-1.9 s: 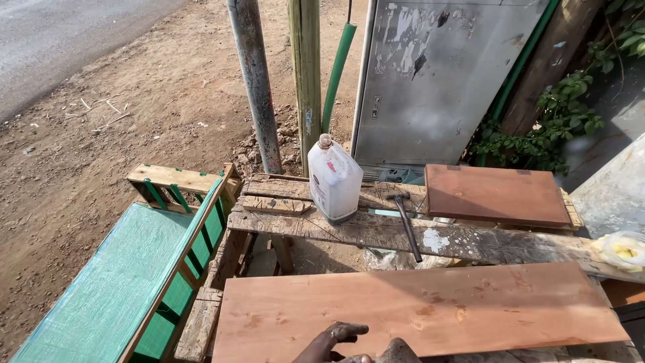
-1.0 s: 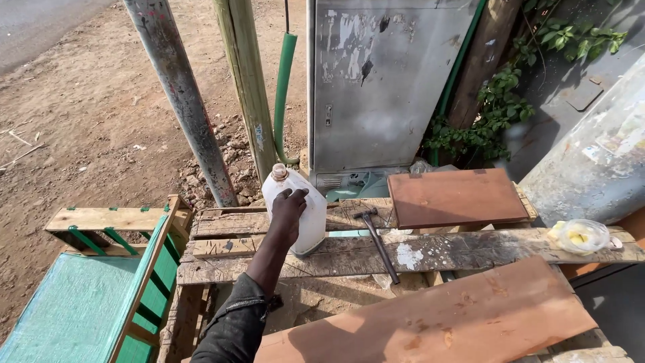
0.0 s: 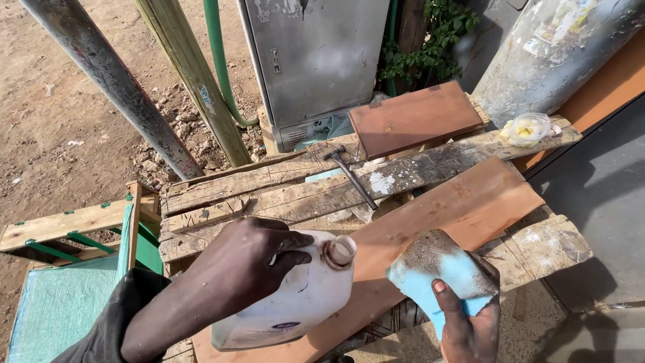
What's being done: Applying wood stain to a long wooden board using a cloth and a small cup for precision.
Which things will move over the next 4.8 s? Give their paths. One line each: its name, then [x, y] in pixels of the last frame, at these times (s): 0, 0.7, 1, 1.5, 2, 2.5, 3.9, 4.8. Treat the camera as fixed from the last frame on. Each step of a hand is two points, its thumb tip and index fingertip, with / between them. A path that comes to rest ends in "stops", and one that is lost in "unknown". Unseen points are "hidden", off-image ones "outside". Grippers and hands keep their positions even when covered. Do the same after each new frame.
white plastic jug: [287, 292] [304, 294] [308, 288] [257, 243] [251, 237] [299, 284] [291, 303] [279, 202]
blue cloth: [441, 274] [392, 316] [365, 298] [366, 299] [354, 294] [366, 287] [377, 270] [388, 265]
left hand: [293, 256]/[286, 256] [400, 281]/[395, 268] [383, 254]/[382, 245] [389, 249]/[383, 248] [384, 255]/[381, 253] [376, 251]/[373, 244] [347, 272]/[344, 269] [293, 152]/[291, 150]
right hand: [439, 284]/[464, 254] [396, 291]/[382, 277] [370, 273]/[369, 285] [373, 272]/[373, 288] [364, 265]/[362, 266] [376, 267]/[369, 264] [368, 282]/[371, 254] [380, 286]/[380, 252]

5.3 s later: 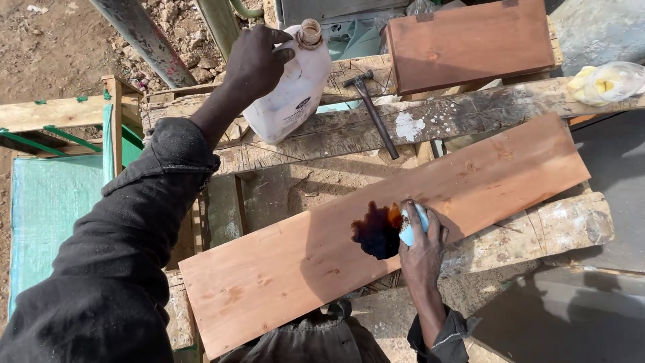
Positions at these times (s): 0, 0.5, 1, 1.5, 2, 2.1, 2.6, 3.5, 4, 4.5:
white plastic jug: [288, 86] [278, 107] [283, 109] stops
blue cloth: [413, 223] [445, 216] [333, 256] [506, 190] [547, 167] [531, 142] [560, 134] [504, 168] [439, 200] [409, 210]
long wooden board: [388, 230] [388, 230] [388, 230] [388, 230] [388, 230] [388, 230] [394, 226] [362, 224] [348, 225] [326, 235]
left hand: [294, 52]/[292, 39] [275, 80]/[272, 62] [270, 99]/[261, 69] [264, 232]/[249, 212] [322, 286]/[296, 278] [331, 285]/[293, 285] [343, 273]/[308, 275] [349, 253]/[324, 234] [333, 249]/[325, 232] [330, 246]/[321, 231]
right hand: [403, 240]/[409, 207] [442, 235]/[439, 200] [345, 271]/[325, 243] [488, 211]/[496, 179] [531, 187]/[534, 157] [509, 163]/[522, 134] [534, 154]/[535, 137] [505, 175]/[499, 160] [429, 176]/[435, 191] [401, 191]/[404, 203]

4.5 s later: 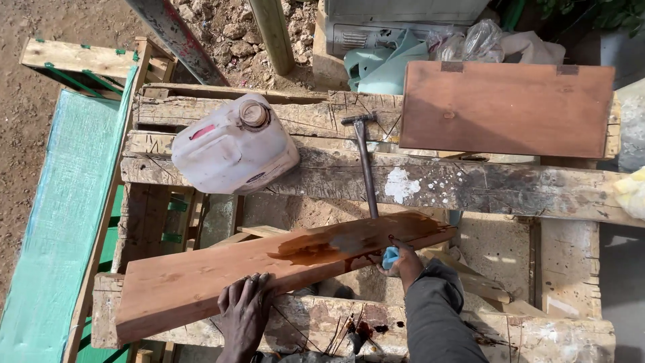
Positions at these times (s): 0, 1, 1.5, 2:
blue cloth: [391, 258] [429, 290] [432, 347] [440, 334]
long wooden board: [287, 267] [325, 276] [342, 294] [331, 282]
left hand: [272, 293]/[268, 274] [235, 332]/[249, 316] [222, 360]/[234, 351] [250, 360]/[257, 358]
right hand: [389, 236]/[390, 248] [433, 263]/[438, 281] [447, 322]/[446, 338] [458, 318]/[457, 311]

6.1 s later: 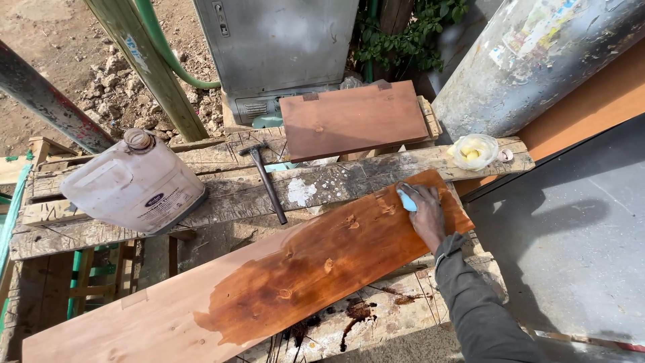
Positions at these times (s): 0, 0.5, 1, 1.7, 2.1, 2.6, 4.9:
blue cloth: [407, 200] [449, 205] [426, 186] [390, 240] outside [289, 348] [212, 329]
long wooden board: [267, 282] [267, 282] [279, 281] [307, 266] [303, 268] [298, 266] [298, 266]
right hand: [420, 203]/[410, 182] [446, 218]/[444, 197] [424, 198]/[428, 180] [391, 256]/[384, 230] outside/[179, 356] [275, 351]/[294, 316] [504, 82]/[500, 81]

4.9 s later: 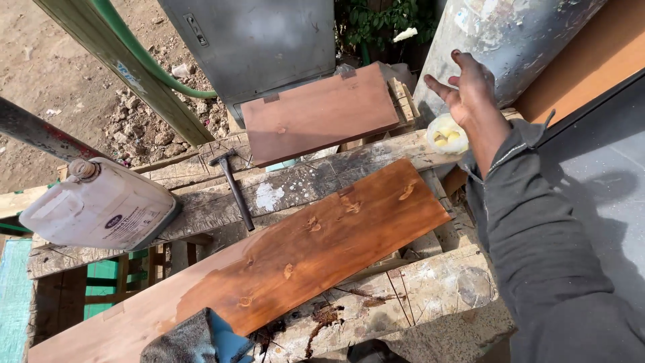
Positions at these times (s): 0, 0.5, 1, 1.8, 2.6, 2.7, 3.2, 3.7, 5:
white plastic jug: [101, 205] [101, 205] [101, 205] [101, 205] [101, 205] [101, 205] [122, 213] [100, 229] [87, 219]
blue cloth: [199, 341] outside outside [122, 333] stops
small white cup: hidden hidden hidden [305, 267] [301, 299] [286, 308] [199, 312] [129, 289] [130, 295]
left hand: [249, 326]/[236, 319] outside outside outside/[43, 352] [26, 268]/outside [24, 242]/outside [106, 228]/[77, 220] [120, 244]/[120, 247] [79, 256]/[77, 263]
right hand: [453, 59]/[455, 58] [480, 125]/[492, 119] unknown

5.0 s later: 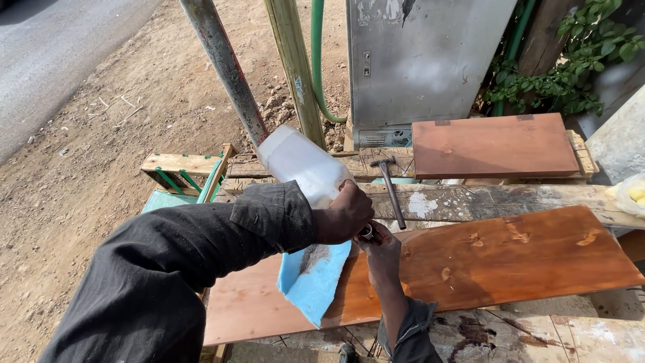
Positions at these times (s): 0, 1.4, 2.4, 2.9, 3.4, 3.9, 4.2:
white plastic jug: [305, 173] [299, 174] [335, 172] [340, 162] stops
blue cloth: [313, 277] [313, 277] [313, 277] [313, 277] [255, 247] [102, 357] outside
small white cup: [366, 231] [361, 232] [386, 267] [379, 263] [342, 265] [292, 280] [333, 281]
left hand: [303, 197]/[299, 201] [341, 210]/[339, 210] [336, 160]/[331, 149] [323, 157]/[314, 134] [246, 248]/[241, 247] outside outside
right hand: [350, 235]/[361, 218] [348, 237]/[358, 218] [379, 278]/[389, 257] [371, 275]/[380, 253] [336, 278]/[339, 255] [287, 291]/[290, 270] [330, 297]/[333, 271]

